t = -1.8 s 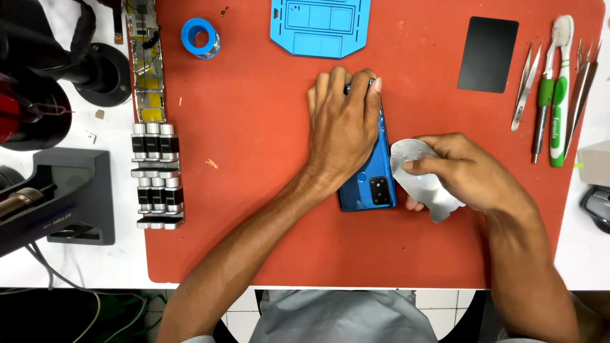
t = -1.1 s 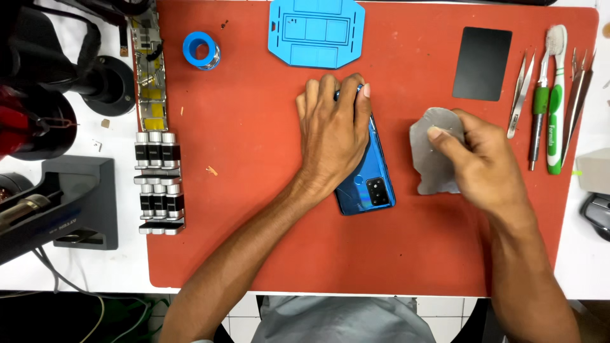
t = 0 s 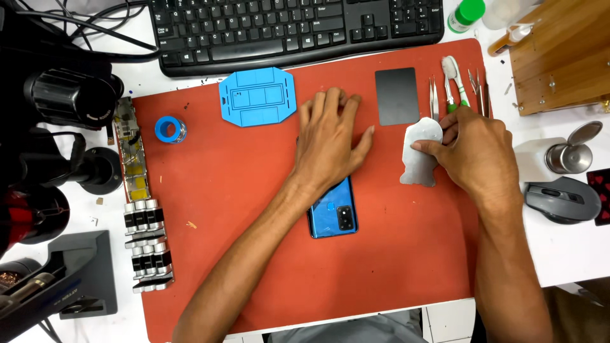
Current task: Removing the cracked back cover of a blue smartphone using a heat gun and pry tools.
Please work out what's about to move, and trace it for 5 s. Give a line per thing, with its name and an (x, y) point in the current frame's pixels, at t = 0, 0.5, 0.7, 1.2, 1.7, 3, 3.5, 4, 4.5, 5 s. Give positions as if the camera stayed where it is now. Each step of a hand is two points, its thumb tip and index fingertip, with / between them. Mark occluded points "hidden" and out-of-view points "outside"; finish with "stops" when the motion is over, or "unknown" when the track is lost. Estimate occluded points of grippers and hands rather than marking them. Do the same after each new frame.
black plastic pry card: (397, 96) (397, 96) (399, 95) (399, 96) (394, 72) (381, 171) (367, 194) (372, 193) (373, 195) (365, 194)
left hand: (369, 125)/(356, 102) (398, 104)/(386, 71) (396, 105)/(384, 74) (401, 117)/(381, 75) (379, 87)/(378, 50) (338, 210)/(326, 127) (330, 152)/(316, 138) (339, 151)/(320, 139) (338, 149)/(320, 140) (322, 140)/(319, 142)
right hand: (418, 145)/(446, 131) (400, 136)/(419, 113) (396, 125)/(414, 101) (388, 132)/(423, 95) (394, 111)/(428, 71) (366, 174)/(360, 151) (344, 190)/(342, 181) (352, 187)/(353, 186) (353, 189)/(351, 188) (342, 185)/(342, 185)

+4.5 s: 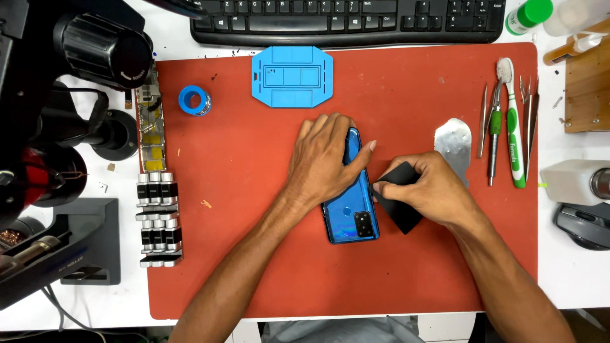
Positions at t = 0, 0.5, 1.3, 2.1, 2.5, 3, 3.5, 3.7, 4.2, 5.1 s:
blue smartphone: (346, 186) (346, 185) (345, 188) (344, 192) (345, 195) (343, 203) (341, 202) (343, 201) (343, 204) (343, 206)
black plastic pry card: (404, 197) (396, 195) (394, 195) (393, 191) (393, 191) (400, 191) (391, 198) stops
left hand: (374, 145)/(355, 132) (360, 133)/(353, 135) (353, 130)/(353, 140) (357, 137)/(355, 147) (357, 140)/(358, 147) (361, 146)/(361, 156) (360, 147)/(357, 157) (358, 145)/(357, 156) (359, 148)/(357, 160) (360, 151)/(358, 162)
right hand: (381, 188)/(379, 187) (370, 183)/(370, 182) (371, 175)/(376, 185) (378, 166)/(383, 177) (379, 165)/(384, 175) (379, 170)/(384, 178) (369, 175)/(366, 178) (371, 171)/(367, 177) stops

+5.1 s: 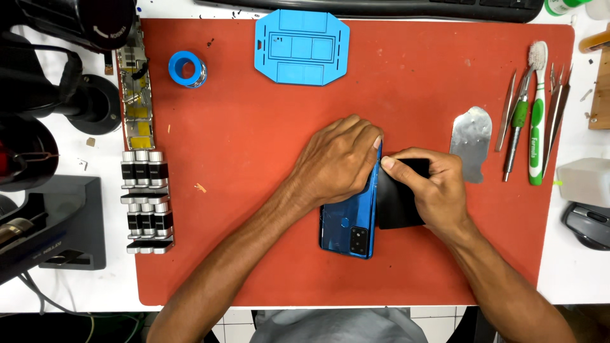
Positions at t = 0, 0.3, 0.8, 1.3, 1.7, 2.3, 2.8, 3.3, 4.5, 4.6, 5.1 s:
black plastic pry card: (403, 193) (405, 189) (402, 186) (403, 188) (402, 189) (401, 191) (402, 190) (404, 190) (418, 186) (418, 187) (413, 184)
left hand: (377, 139)/(371, 150) (373, 135)/(373, 146) (373, 129)/(371, 143) (372, 131)/(370, 143) (373, 136)/(372, 147) (371, 132)/(368, 147) (369, 131)/(367, 145) (369, 129)/(364, 147) (372, 143)/(373, 149) (381, 150)/(383, 152) (371, 153)/(379, 149)
right hand: (386, 160)/(382, 167) (388, 155)/(384, 164) (388, 160)/(387, 170) (389, 158)/(388, 166) (389, 162)/(386, 168) (388, 160)/(387, 169) (389, 159)/(390, 171) (395, 160)/(394, 171) (397, 162)/(392, 173) (394, 170)/(397, 179) (392, 164)/(394, 163)

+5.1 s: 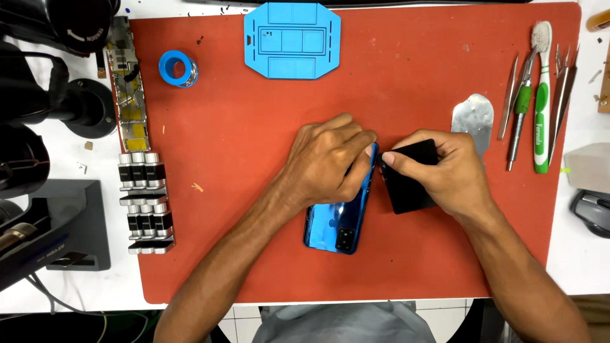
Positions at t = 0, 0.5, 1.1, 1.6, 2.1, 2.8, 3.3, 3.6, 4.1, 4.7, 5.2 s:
blue smartphone: (340, 195) (341, 197) (343, 200) (337, 184) (347, 178) stops
thin silver metal pry tool: (472, 131) (472, 131) (472, 131) (472, 131) (471, 131) (465, 127) (425, 147) (413, 147) (408, 148) stops
black plastic pry card: (412, 176) (414, 180) (413, 191) (405, 179) stops
left hand: (365, 146)/(374, 142) (371, 151)/(376, 143) (379, 151)/(376, 149) (359, 126)/(355, 137) (368, 110)/(364, 118) (372, 115)/(370, 121) (382, 126)/(380, 124) (378, 125)/(384, 124) (374, 125)/(381, 129) stops
right hand: (388, 156)/(390, 156) (390, 158)/(392, 155) (384, 168)/(385, 166) (380, 160)/(398, 144) (454, 127)/(493, 133) (443, 130)/(475, 99) (402, 142)/(406, 137) (392, 140)/(395, 141) (380, 136)/(387, 135) (381, 138)/(388, 141) (383, 135)/(390, 135)

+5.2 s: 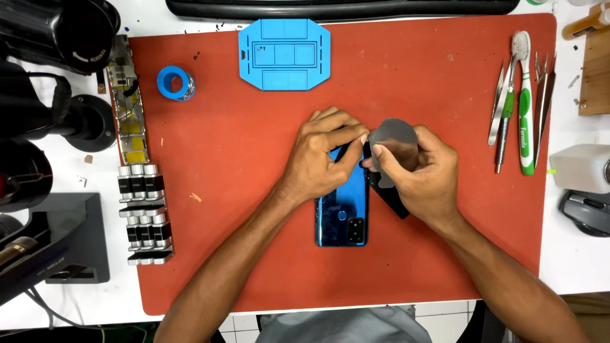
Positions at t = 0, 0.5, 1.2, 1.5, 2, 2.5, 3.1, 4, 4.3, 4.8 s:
thin silver metal pry tool: (394, 153) (399, 150) (398, 152) (396, 152) (400, 150) (414, 140) (411, 149) (402, 158) stops
left hand: (362, 136)/(375, 136) (362, 131)/(372, 132) (357, 130)/(363, 130) (368, 134)/(373, 131) (357, 116)/(364, 115) (345, 107)/(349, 97) (361, 137)/(350, 134) (359, 130)/(352, 137) stops
right hand: (373, 142)/(380, 143) (378, 145)/(385, 144) (378, 145)/(385, 146) (376, 146)/(383, 146) (381, 144)/(388, 143) (394, 135)/(402, 133) (392, 132)/(398, 130) (381, 141)/(385, 151) (378, 146)/(385, 157) (379, 144)/(385, 157)

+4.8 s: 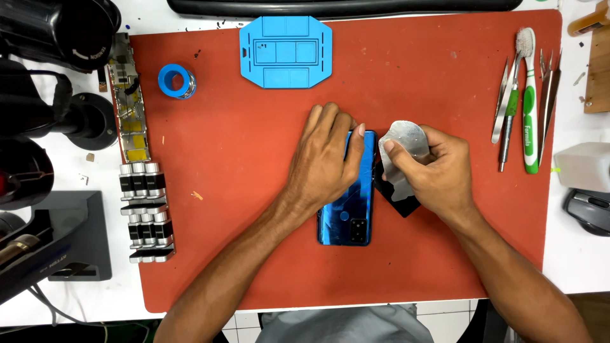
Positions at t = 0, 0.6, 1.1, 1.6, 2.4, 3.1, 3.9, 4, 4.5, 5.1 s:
thin silver metal pry tool: (404, 158) (423, 152) (417, 196) (434, 165) (403, 158) stops
right hand: (382, 142)/(387, 155) (407, 136)/(407, 136) (411, 172)/(423, 176) (410, 146)/(407, 152) (376, 148)/(380, 158) (375, 148)/(383, 166) (383, 154)/(388, 174) (383, 157)/(389, 176) (380, 162)/(386, 186) (383, 159)/(382, 177)

